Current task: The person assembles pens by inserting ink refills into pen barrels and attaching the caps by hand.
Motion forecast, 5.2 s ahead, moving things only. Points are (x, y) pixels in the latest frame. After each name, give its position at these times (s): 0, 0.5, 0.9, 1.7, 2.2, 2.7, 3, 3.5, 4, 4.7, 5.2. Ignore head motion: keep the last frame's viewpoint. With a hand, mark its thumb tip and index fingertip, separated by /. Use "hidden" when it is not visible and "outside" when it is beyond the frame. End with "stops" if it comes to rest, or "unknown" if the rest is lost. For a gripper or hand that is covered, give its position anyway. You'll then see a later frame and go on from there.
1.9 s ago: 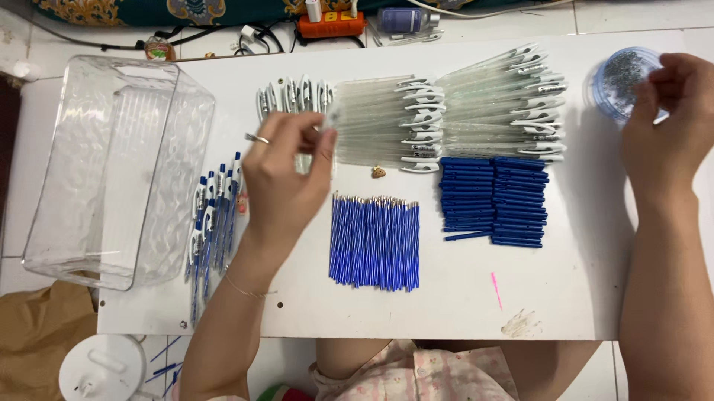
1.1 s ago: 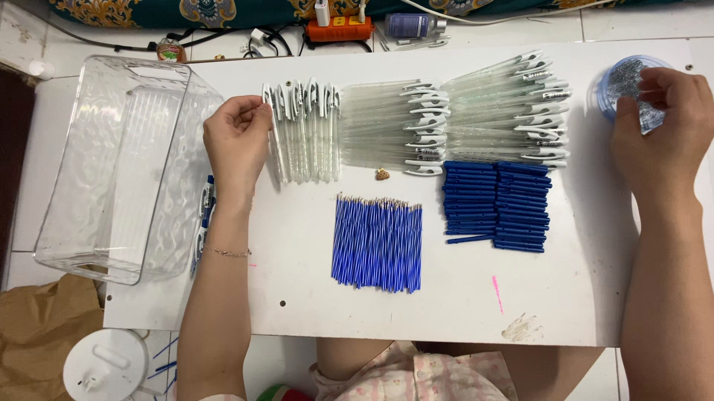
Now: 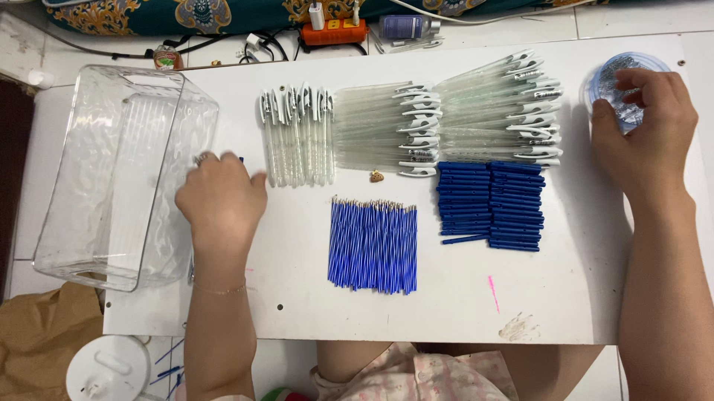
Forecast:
clear pen barrel with white clip: hidden (289, 134) (404, 224) (403, 221) (386, 200) (392, 204) (386, 219) (519, 189) (647, 152) (499, 192) (495, 193)
blue pen plunger cap: hidden hidden (453, 208) (475, 209) (460, 200) (456, 201) hidden hidden hidden hidden hidden
blue ink refill: hidden hidden hidden hidden hidden hidden hidden (493, 198) (463, 197) (420, 176) (370, 251)
left hand: (261, 173)/(234, 175) (289, 161)/(299, 122) (412, 209)/(432, 200) (402, 228)/(449, 208) (373, 201)/(418, 181) (393, 209)/(421, 190) (392, 200)/(401, 183) (427, 227)/(433, 221) (422, 220)/(430, 221) (391, 208)/(378, 231) (365, 283)/(363, 297)
right hand: (604, 107)/(618, 81) (564, 125)/(561, 117) (457, 213)/(450, 209) (508, 204)/(491, 210) (474, 200)/(472, 198) (465, 206)/(466, 203) (459, 216)/(448, 200) (498, 199)/(482, 191) (673, 142)/(649, 150) (495, 210)/(512, 201) (493, 207)/(502, 197)

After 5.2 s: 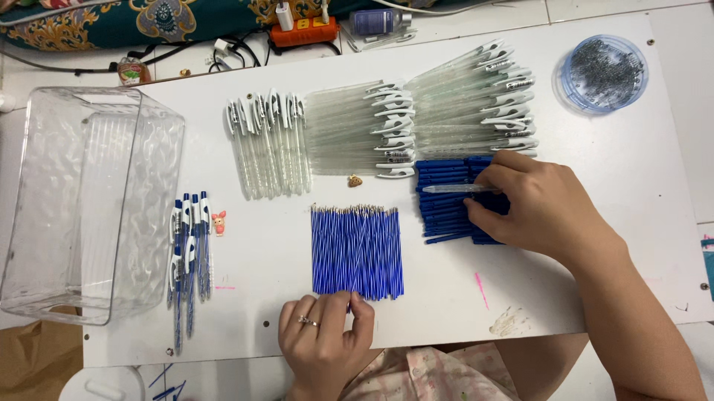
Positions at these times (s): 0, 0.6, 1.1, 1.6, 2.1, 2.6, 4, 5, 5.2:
clear pen barrel with white clip: (474, 188) (567, 103) (575, 103) (577, 103) (569, 110) (538, 163) (532, 106) (256, 129) (255, 131)
left hand: (349, 292)/(348, 307) (345, 291)/(345, 310) (362, 263)/(365, 254) (380, 219)/(405, 191) (386, 211)/(415, 194) (383, 210)/(414, 189) (395, 277)/(402, 246) (214, 285)/(213, 270) (217, 282)/(211, 267)
right hand: (474, 202)/(483, 191) (567, 114)/(573, 112) (567, 112)/(567, 122) (571, 119)/(578, 128) (569, 123)/(573, 134) (537, 182)/(556, 190) (543, 123)/(527, 115) (272, 128)/(252, 138) (262, 127)/(254, 138)

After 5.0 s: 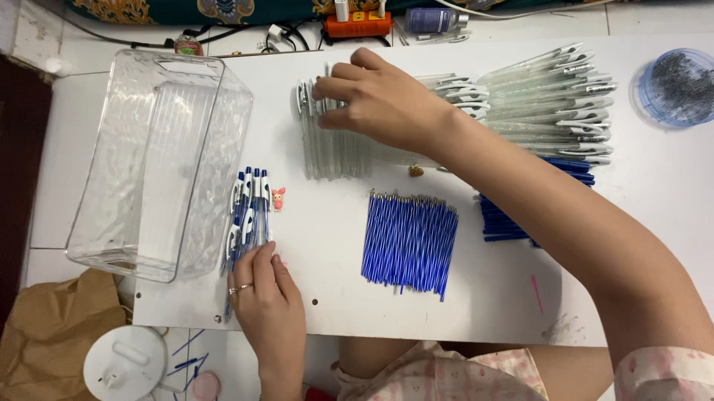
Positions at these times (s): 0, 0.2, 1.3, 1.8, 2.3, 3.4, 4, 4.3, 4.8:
clear pen barrel with white clip: (264, 214) (264, 214) (439, 210) (509, 196) (449, 159) (467, 171) (471, 171) (471, 172) (478, 173)
blue pen plunger cap: (263, 173) (263, 172) (487, 177) (566, 181) (642, 121) (512, 189) stops
blue ink refill: hidden hidden (430, 218) (507, 197) (443, 163) (465, 174) (471, 174) (470, 175) (477, 177)
left hand: (271, 260)/(271, 246) (273, 258)/(269, 243) (397, 237)/(401, 221) (487, 205)/(493, 203) (428, 161)/(432, 187) (456, 181)/(453, 200) (460, 179)/(461, 202) (461, 183)/(459, 203) (471, 183)/(470, 205)
right hand: (343, 113)/(323, 120) (332, 110)/(323, 120) (490, 194)/(495, 184) (577, 182)/(573, 182) (633, 153)/(669, 154) (555, 181)/(546, 187) (559, 192)/(548, 197) stops

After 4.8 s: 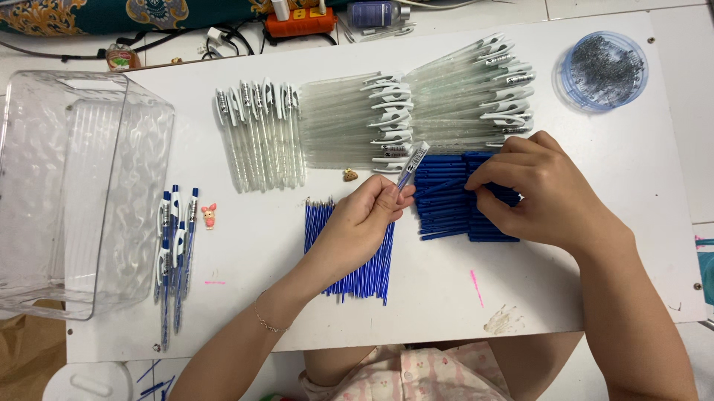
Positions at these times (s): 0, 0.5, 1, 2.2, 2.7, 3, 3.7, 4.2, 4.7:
clear pen barrel with white clip: (404, 176) (402, 178) (403, 177) (424, 217) (434, 219) (437, 224) (448, 226) (436, 218) (389, 214)
blue ink refill: (402, 180) (400, 182) (401, 181) (422, 219) (430, 223) (434, 227) (445, 229) (429, 220) hidden
left hand: (395, 187)/(400, 208) (393, 189)/(399, 206) (395, 190)/(399, 207) (414, 223)/(413, 241) (422, 222)/(423, 245) (427, 227)/(432, 247) (436, 237)/(440, 255) (418, 220)/(419, 219) (400, 210)/(402, 215)
right hand: (484, 185)/(472, 192) (467, 191)/(454, 183) (461, 190)/(459, 190) (464, 187)/(463, 188) (495, 245)/(475, 181) (491, 245)/(476, 175) (495, 247)/(480, 161) (478, 215)/(481, 208) (435, 220)/(415, 205)

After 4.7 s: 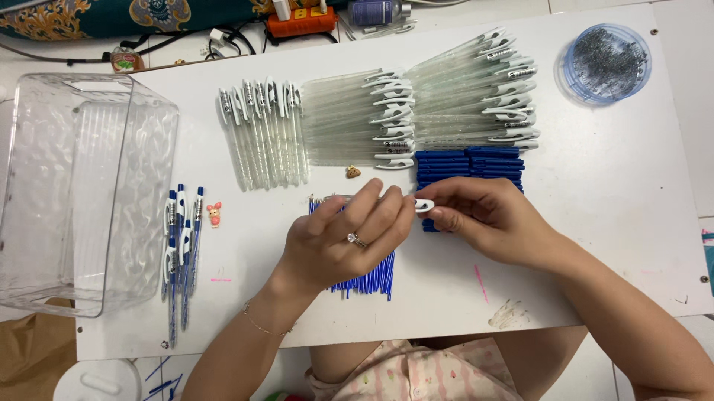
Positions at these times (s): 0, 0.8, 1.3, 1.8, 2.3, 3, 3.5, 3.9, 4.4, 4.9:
clear pen barrel with white clip: (390, 208) (380, 205) (358, 200) (293, 191) (288, 184) (335, 212) (338, 204) (222, 129) (175, 118) (150, 136)
blue ink refill: hidden hidden (499, 140) (422, 214) (386, 251) hidden hidden hidden hidden hidden
left hand: (401, 203)/(403, 208) (405, 198)/(439, 197) (367, 186)/(408, 186) (371, 176)/(371, 188) (366, 175)/(363, 190) (410, 221)/(402, 225) (406, 235)/(395, 234) (289, 129)/(308, 124) (240, 122)/(257, 117) (205, 103)/(187, 107)
right hand: (436, 214)/(417, 199) (443, 217)/(436, 212) (567, 119)/(565, 132) (395, 270)/(385, 284) (379, 284)/(377, 291) (433, 199)/(386, 206) (430, 210)/(395, 204) (623, 87)/(592, 45) (596, 72)/(593, 45) (589, 75)/(592, 43)

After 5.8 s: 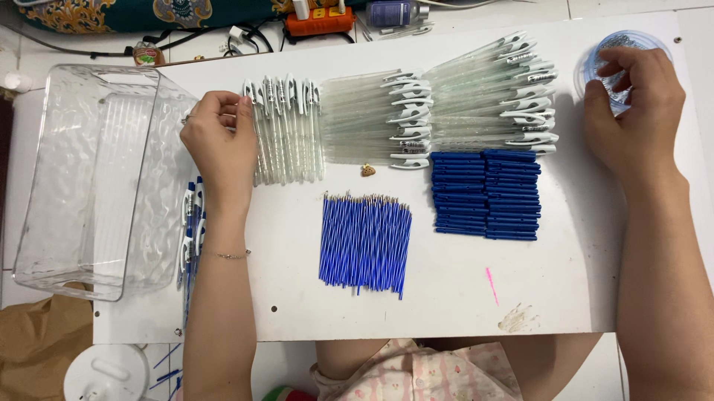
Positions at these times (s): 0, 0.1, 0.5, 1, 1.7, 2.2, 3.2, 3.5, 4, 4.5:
clear pen barrel with white clip: hidden hidden hidden hidden (250, 143) (411, 207) (404, 237) (387, 228) (364, 199) (374, 210)
blue pen plunger cap: hidden hidden hidden hidden hidden (462, 192) (454, 230) (449, 211) (461, 194) (453, 197)
blue ink refill: hidden hidden hidden hidden hidden hidden hidden hidden (400, 180) (409, 196)
left hand: (243, 97)/(243, 105) (235, 105)/(230, 105) (222, 216)/(221, 213) (206, 233)/(212, 231) (248, 141)/(245, 127) (418, 204)/(423, 202) (419, 237)/(450, 222) (411, 220)/(439, 208) (380, 197)/(403, 181) (389, 208)/(413, 192)
right hand: (600, 87)/(601, 58) (600, 87)/(601, 57) (599, 92)/(597, 59) (595, 91)/(594, 64) (533, 118)/(531, 107) (463, 190)/(463, 188) (461, 217)/(466, 215) (464, 204)/(457, 204) (481, 193)/(480, 189) (458, 199)/(457, 192)

